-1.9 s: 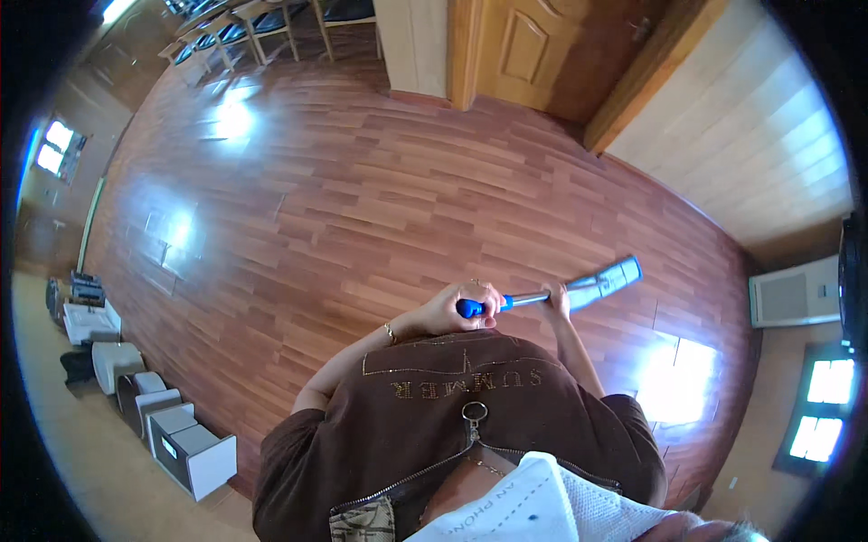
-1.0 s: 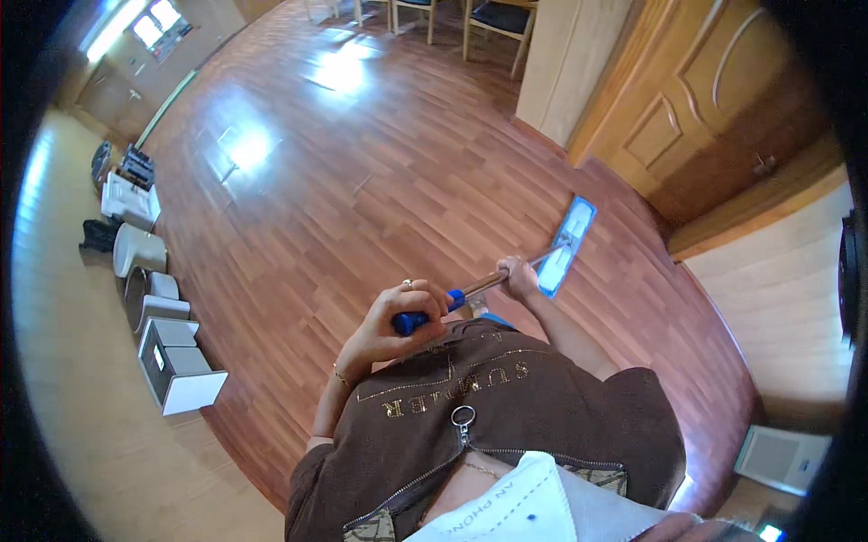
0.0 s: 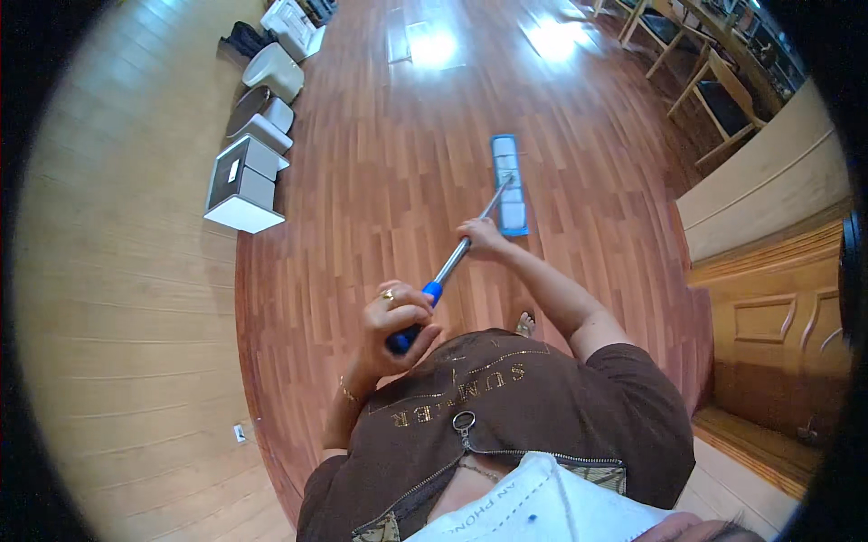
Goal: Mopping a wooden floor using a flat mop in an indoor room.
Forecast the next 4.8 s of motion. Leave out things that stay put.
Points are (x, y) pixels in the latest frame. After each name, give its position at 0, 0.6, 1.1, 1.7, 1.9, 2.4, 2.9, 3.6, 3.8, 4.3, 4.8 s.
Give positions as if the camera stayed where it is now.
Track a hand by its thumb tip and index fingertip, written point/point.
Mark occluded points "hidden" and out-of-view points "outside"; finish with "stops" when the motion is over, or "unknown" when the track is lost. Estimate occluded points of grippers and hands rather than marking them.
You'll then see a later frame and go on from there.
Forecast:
blue flat mop with metal handle: (461, 249) (367, 326) (461, 269) (550, 316) (547, 308) (557, 219) (596, 145) (625, 223) (627, 234) (614, 246) (604, 237)
left hand: (438, 325)/(427, 323) (343, 454)/(318, 425) (392, 349)/(384, 328) (482, 314)/(482, 304) (484, 285)/(485, 276) (507, 196)/(501, 187) (580, 204)/(598, 157) (608, 268)/(665, 249) (602, 276)/(666, 271) (588, 284)/(614, 291) (593, 269)/(593, 252)
right hand: (464, 250)/(465, 244) (385, 322)/(386, 317) (472, 267)/(476, 264) (562, 313)/(565, 319) (553, 314)/(559, 319) (558, 233)/(564, 233) (576, 178)/(586, 165) (633, 321)/(647, 321) (657, 351)/(679, 361) (634, 315)/(650, 318) (606, 300)/(628, 307)

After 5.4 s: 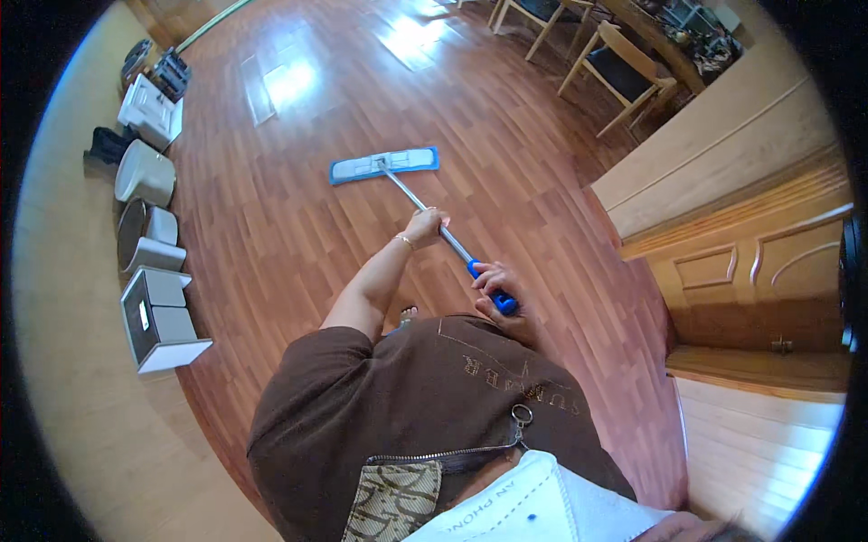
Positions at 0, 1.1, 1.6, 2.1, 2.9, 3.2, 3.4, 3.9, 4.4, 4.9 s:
blue flat mop with metal handle: (442, 229) (520, 289) (458, 286) (356, 333) (437, 262) (481, 261) (502, 259) (432, 227) (334, 258) (336, 324)
left hand: (441, 235)/(442, 230) (522, 303)/(512, 287) (460, 286)/(450, 279) (354, 323)/(349, 329) (446, 262)/(440, 259) (488, 268)/(486, 260) (506, 267)/(506, 257) (440, 229)/(440, 225) (338, 251)/(338, 253) (339, 312)/(329, 319)
right hand: (479, 303)/(489, 295) (645, 409)/(657, 386) (610, 363)/(610, 342) (444, 361)/(447, 353) (552, 368)/(554, 345) (565, 372)/(578, 362) (588, 364)/(581, 349) (486, 302)/(486, 294) (398, 305)/(389, 295) (404, 362)/(398, 354)

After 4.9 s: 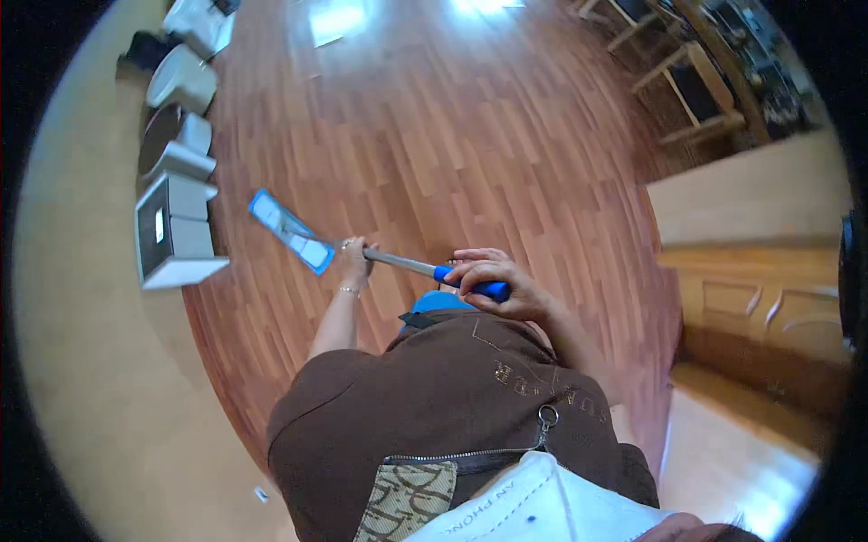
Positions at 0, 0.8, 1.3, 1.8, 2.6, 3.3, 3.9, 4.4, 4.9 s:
blue flat mop with metal handle: (382, 256) (526, 363) (520, 447) (423, 393) (327, 384) (447, 452) (440, 432) (379, 421) (465, 448)
left hand: (376, 246)/(365, 252) (524, 346)/(516, 333) (520, 425)/(518, 414) (437, 356)/(434, 351) (342, 351)/(334, 352) (469, 395)/(455, 390) (422, 410)/(451, 378) (291, 517)/(265, 509) (354, 535)/(370, 512)
right hand: (469, 302)/(465, 293) (519, 519)/(544, 500) outside outside/(486, 530) (383, 474)/(383, 470) outside (413, 456)/(421, 444) (389, 371)/(396, 362) (446, 394)/(460, 391)

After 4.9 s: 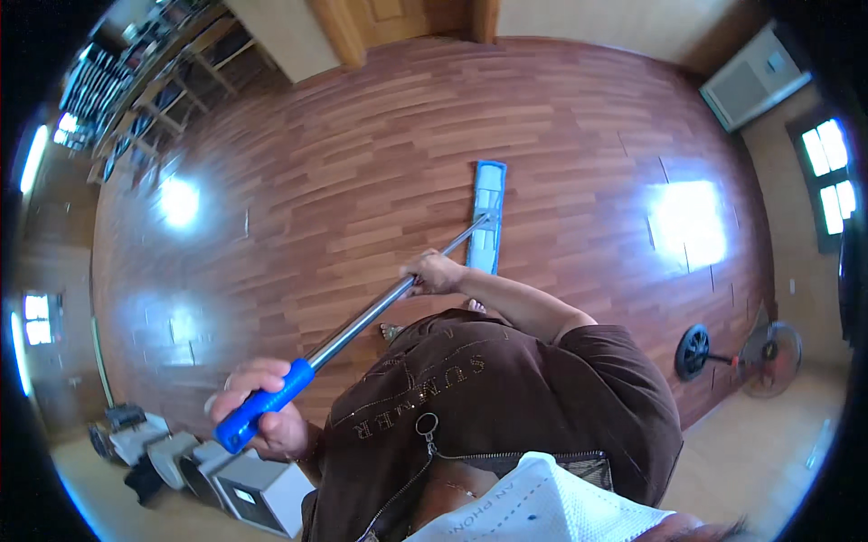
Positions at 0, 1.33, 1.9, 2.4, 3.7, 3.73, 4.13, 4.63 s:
blue flat mop with metal handle: (400, 289) (558, 256) (402, 270) (347, 321) (467, 170) (475, 168) (551, 171) (563, 181)
left hand: (273, 431)/(238, 392) (510, 315)/(528, 295) (463, 391)/(440, 376) (414, 383)/(395, 367) (458, 226)/(451, 204) (466, 221)/(461, 198) (522, 199)/(526, 181) (519, 170)/(523, 151)
right hand: (407, 298)/(410, 283) (547, 256)/(547, 251) (402, 268)/(399, 263) (420, 302)/(420, 301) (455, 181)/(463, 178) (463, 179)/(471, 176) (541, 185)/(542, 180) (561, 201)/(562, 198)

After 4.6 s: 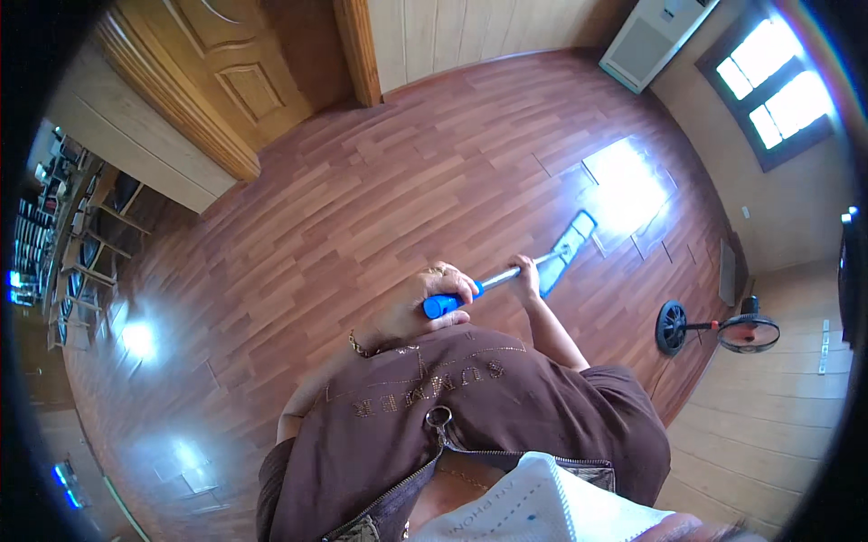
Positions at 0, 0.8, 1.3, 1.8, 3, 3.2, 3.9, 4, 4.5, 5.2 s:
blue flat mop with metal handle: (509, 274) (483, 223) (396, 215) (322, 286) (385, 242) (420, 215) (425, 262) (414, 266) (351, 302) (294, 286)
left hand: (467, 323)/(467, 304) (450, 262)/(448, 245) (399, 282)/(389, 270) (385, 327)/(372, 319) (364, 348)/(341, 329) (382, 292)/(367, 269) (412, 355)/(396, 340) (423, 368)/(407, 359) (417, 338)/(403, 336) (364, 313)/(318, 300)
right hand: (508, 272)/(508, 269) (483, 226)/(487, 226) (394, 226)/(393, 221) (322, 295)/(317, 292) (396, 259)/(393, 250) (429, 232)/(427, 226) (437, 276)/(428, 268) (423, 284)/(413, 274) (352, 320)/(316, 301) (348, 302)/(337, 290)

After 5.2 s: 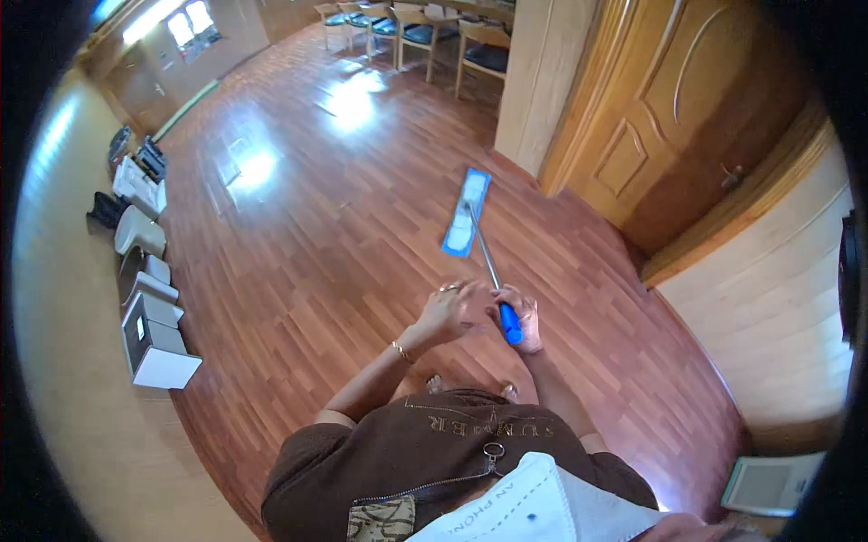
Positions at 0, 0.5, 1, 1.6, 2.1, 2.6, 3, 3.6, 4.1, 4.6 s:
blue flat mop with metal handle: (487, 257) (501, 297) (518, 438) (464, 541) (440, 441) (362, 334) (328, 335) (372, 453) outside outside
left hand: (481, 330)/(480, 284) (475, 341)/(481, 301) (510, 428)/(511, 419) (459, 532)/(469, 521) (452, 425)/(447, 421) (383, 316)/(382, 316) (356, 322)/(344, 319) (406, 434)/(395, 421) (431, 523)/(430, 517) (396, 522)/(401, 512)
right hand: (487, 312)/(496, 300) (511, 379)/(523, 363) outside unknown

